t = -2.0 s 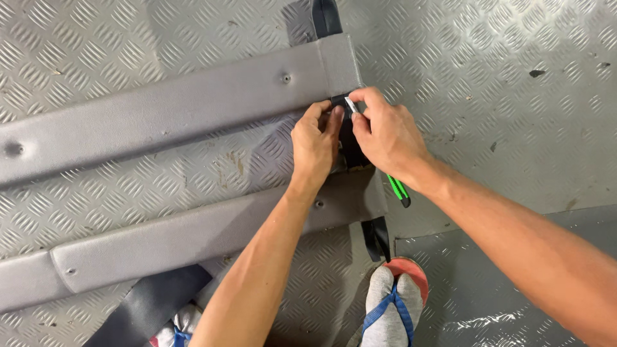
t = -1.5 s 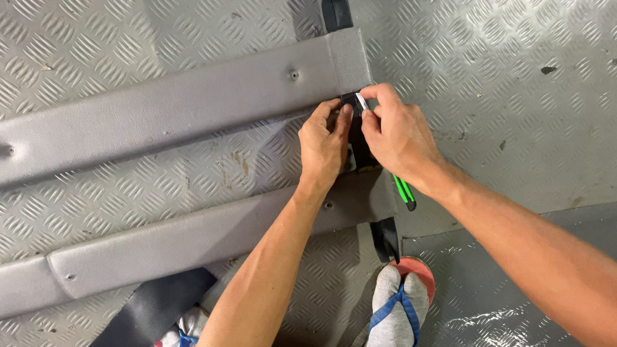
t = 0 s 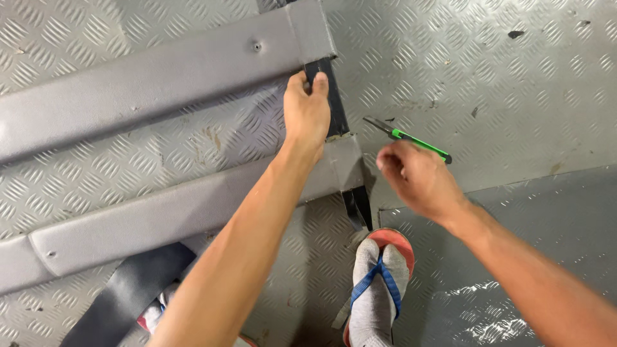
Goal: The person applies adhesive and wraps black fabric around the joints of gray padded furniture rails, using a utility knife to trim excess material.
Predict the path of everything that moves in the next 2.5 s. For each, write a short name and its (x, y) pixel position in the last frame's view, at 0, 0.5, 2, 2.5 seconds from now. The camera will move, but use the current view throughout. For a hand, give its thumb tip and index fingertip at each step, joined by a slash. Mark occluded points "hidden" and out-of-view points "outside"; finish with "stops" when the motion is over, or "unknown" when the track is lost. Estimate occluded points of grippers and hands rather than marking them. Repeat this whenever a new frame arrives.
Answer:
left hand: (320, 70)/(319, 72) (345, 206)/(342, 211) (359, 223)/(341, 198) (350, 220)/(343, 216)
right hand: (382, 163)/(384, 156) (362, 193)/(361, 202) (360, 218)/(373, 190) (372, 213)/(361, 205)

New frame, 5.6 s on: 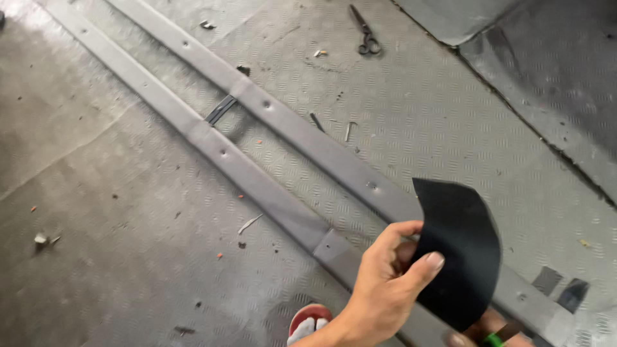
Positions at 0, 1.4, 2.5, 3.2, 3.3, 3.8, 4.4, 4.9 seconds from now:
green utility knife: (493, 339) (87, 148) hidden outside outside outside outside outside
wide black fabric strip: (459, 253) (62, 186) outside outside outside outside outside outside
pale gray-green fabric scrap: hidden hidden (75, 132) outside outside (144, 24) stops
left hand: (438, 260)/(431, 231) outside/(3, 307) outside outside outside outside/(16, 4) outside outside
right hand: (454, 318)/(459, 292) (148, 188)/(166, 181) (11, 112)/(33, 114) outside outside (116, 2)/(140, 6) outside outside

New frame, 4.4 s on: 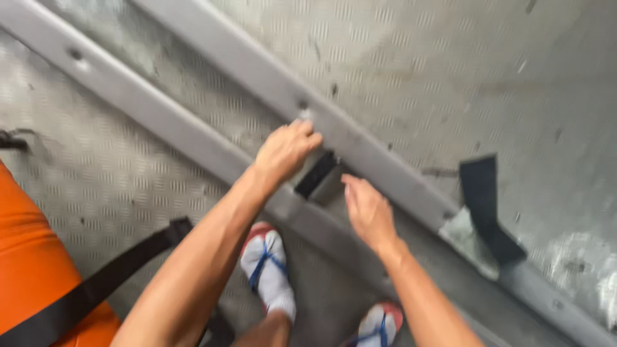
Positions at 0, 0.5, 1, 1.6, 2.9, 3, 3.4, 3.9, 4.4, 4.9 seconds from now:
green utility knife: (408, 212) (349, 181) (343, 177) (384, 216) (385, 214) (387, 213) (385, 212) hidden hidden hidden
left hand: (307, 147)/(315, 146) (325, 156)/(327, 151) (321, 163)/(328, 155) (334, 153)/(334, 150) (332, 148)/(328, 151) (331, 148)/(327, 151) (333, 150)/(330, 152) (333, 149)/(334, 151) (334, 150)/(339, 151) (333, 151)/(339, 151)
right hand: (346, 191)/(343, 179) (350, 184)/(350, 177) (346, 185)/(345, 171) (342, 180)/(340, 167) (343, 173)/(336, 163) (343, 173)/(336, 164) (341, 171)/(334, 161) (350, 176)/(340, 166) (342, 174)/(335, 163) (343, 170)/(336, 161)

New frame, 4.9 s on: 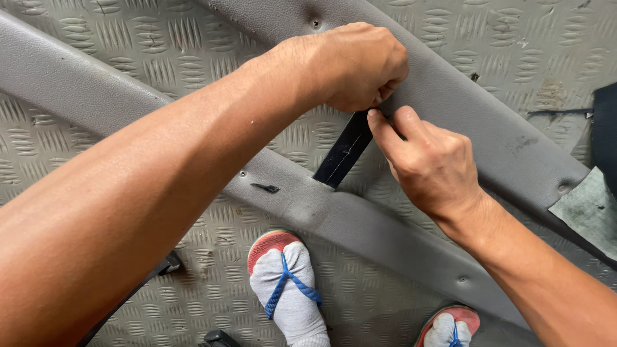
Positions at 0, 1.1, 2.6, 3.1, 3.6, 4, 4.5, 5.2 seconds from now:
green utility knife: hidden hidden (435, 131) (465, 110) (441, 178) (383, 130) hidden hidden
left hand: (364, 98)/(374, 95) (369, 99)/(374, 94) (366, 103)/(363, 95) (402, 204)/(406, 191) (376, 120)/(371, 117) (373, 112)/(380, 101) (381, 116)/(379, 106) (384, 112)/(378, 103)
right hand: (388, 128)/(375, 113) (386, 129)/(373, 112) (428, 133)/(431, 115) (458, 116)/(462, 112) (422, 156)/(426, 144) (398, 137)/(395, 133) (393, 127)/(394, 132) (392, 126)/(391, 126)

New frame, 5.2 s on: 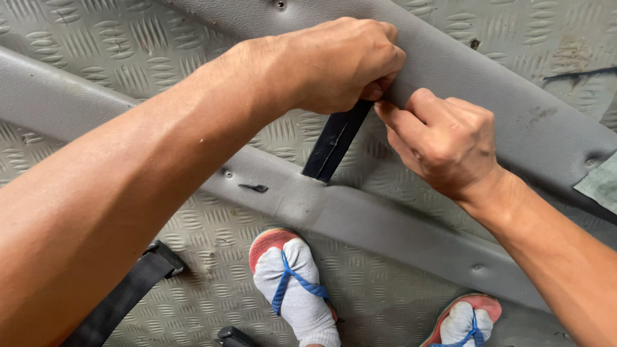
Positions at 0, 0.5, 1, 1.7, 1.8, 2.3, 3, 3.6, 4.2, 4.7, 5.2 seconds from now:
left hand: (379, 93)/(373, 85) (380, 94)/(371, 85) (379, 93)/(376, 84) (383, 96)/(375, 87) (381, 97)/(376, 88) (369, 103)/(367, 94) (371, 98)/(377, 88) (372, 95)/(376, 92) (369, 106)/(370, 92) (374, 102)/(369, 93) (389, 43)/(375, 41)
right hand: (388, 109)/(387, 109) (396, 117)/(389, 110) (392, 114)/(381, 105) (396, 115)/(400, 119) (401, 118)/(401, 120) (404, 131)/(398, 123) (388, 113)/(387, 110) (390, 111)/(390, 111) (415, 139)/(410, 128) (399, 123)/(398, 119) (405, 128)/(400, 119)

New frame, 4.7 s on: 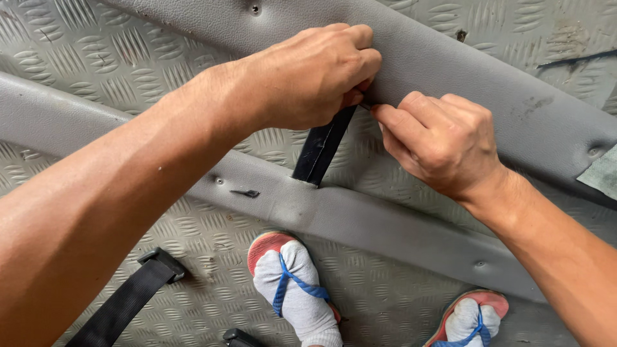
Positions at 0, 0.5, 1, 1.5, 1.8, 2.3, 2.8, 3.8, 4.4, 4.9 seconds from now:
green utility knife: (367, 107) (370, 109) (572, 3) (481, 98) (524, 23) outside outside outside outside outside
wide black fabric strip: hidden hidden hidden hidden hidden hidden hidden outside (606, 93) outside
left hand: (359, 97)/(353, 88) (366, 36)/(352, 34) (370, 304)/(402, 288) (295, 164)/(283, 135) (334, 175)/(307, 155) (334, 141)/(311, 117) (350, 89)/(356, 97) (326, 105)/(326, 110) (337, 188)/(330, 183) (301, 220)/(294, 189)
right hand: (386, 117)/(383, 114) (392, 123)/(385, 114) outside (451, 85)/(438, 62) (501, 14)/outside outside outside outside (614, 161)/outside outside

